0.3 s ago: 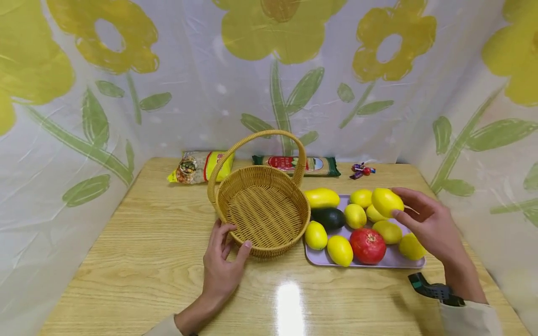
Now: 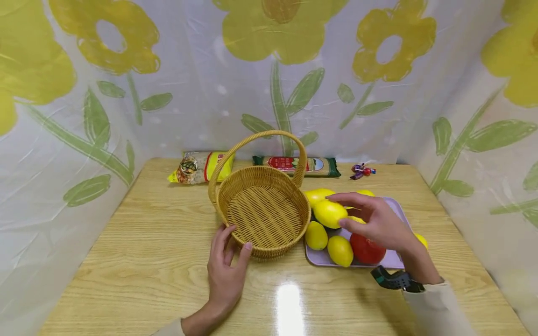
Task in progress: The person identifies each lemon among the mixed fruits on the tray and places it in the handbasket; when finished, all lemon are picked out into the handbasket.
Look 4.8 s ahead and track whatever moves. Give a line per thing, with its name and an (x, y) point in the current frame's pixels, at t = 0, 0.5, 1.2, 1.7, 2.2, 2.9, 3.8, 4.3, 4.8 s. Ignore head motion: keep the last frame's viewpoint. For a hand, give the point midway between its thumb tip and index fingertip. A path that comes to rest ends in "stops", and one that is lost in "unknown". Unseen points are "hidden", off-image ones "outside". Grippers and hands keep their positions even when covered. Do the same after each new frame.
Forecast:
yellow lemon: (330, 214) (266, 234) (255, 189) stops
yellow lemon: (419, 243) (419, 243) (419, 243) (409, 252) (412, 255) (365, 226) (256, 236) (268, 234) (268, 234)
right hand: (326, 210) (261, 230) (362, 220) (403, 240) (405, 247) (363, 223) (253, 234) (314, 223) (393, 223)

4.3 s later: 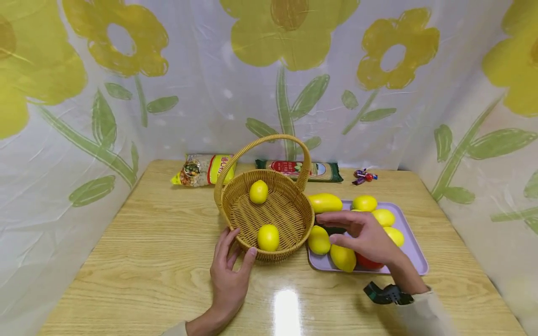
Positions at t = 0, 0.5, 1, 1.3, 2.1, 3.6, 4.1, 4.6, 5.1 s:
yellow lemon: (393, 237) (393, 237) (391, 237) (389, 238) (384, 228) (265, 236) stops
right hand: (318, 226) (396, 228) (390, 236) (385, 237) (379, 225) (333, 221) (385, 213) (376, 219) (377, 219)

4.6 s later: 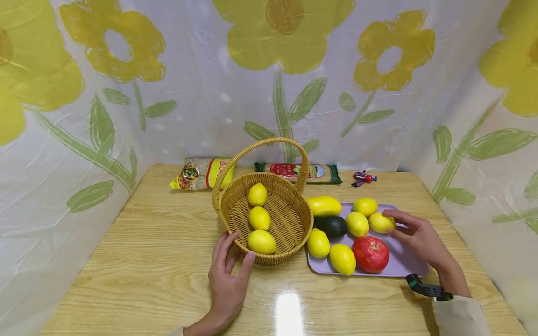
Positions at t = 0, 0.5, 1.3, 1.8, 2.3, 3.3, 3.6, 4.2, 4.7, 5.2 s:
yellow lemon: (382, 223) (383, 224) (329, 232) (283, 240) (266, 245) stops
yellow lemon: (365, 206) (365, 206) (365, 206) (365, 206) (365, 206) (365, 210) (372, 204) (329, 214) (286, 238) (273, 243)
right hand: (375, 221) (377, 221) (326, 228) (277, 235) (272, 230) (358, 206) (364, 200) (325, 210) (278, 232) (264, 235)

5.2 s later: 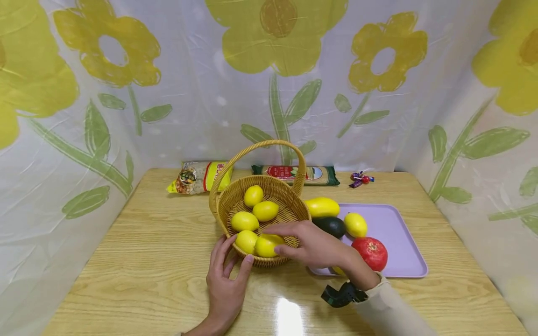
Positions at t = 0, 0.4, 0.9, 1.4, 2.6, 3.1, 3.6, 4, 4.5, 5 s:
yellow lemon: (269, 245) (265, 228) stops
yellow lemon: (355, 225) (355, 225) (355, 225) (354, 224) (275, 243) (263, 247) stops
yellow lemon: (338, 269) (338, 269) (338, 269) (338, 269) (338, 269) (338, 269) (338, 269) (338, 269) (339, 259) (344, 250)
red pomegranate: (370, 254) (370, 254) (370, 254) (370, 254) (370, 254) (370, 254) (359, 258) (365, 247) (365, 238) (365, 238)
right hand: (262, 237) (311, 217) (354, 218) (345, 221) (267, 238) (261, 232) (343, 249) (359, 263) (335, 258) (337, 246)

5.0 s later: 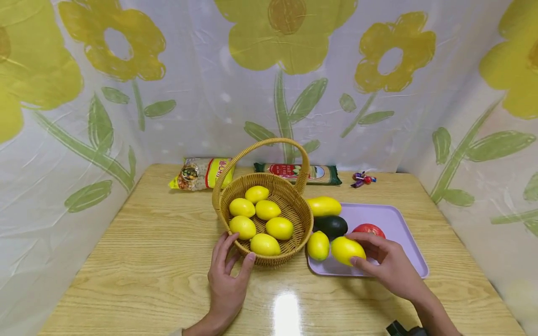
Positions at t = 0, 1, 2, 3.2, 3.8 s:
yellow lemon: (348, 251) (290, 217) stops
yellow lemon: (318, 245) (318, 245) (318, 245) (292, 233) (291, 238)
left hand: (240, 242) (241, 242) (240, 241) (241, 241) (210, 226)
right hand: (339, 246) (300, 219) (323, 248) (282, 231) (314, 210)

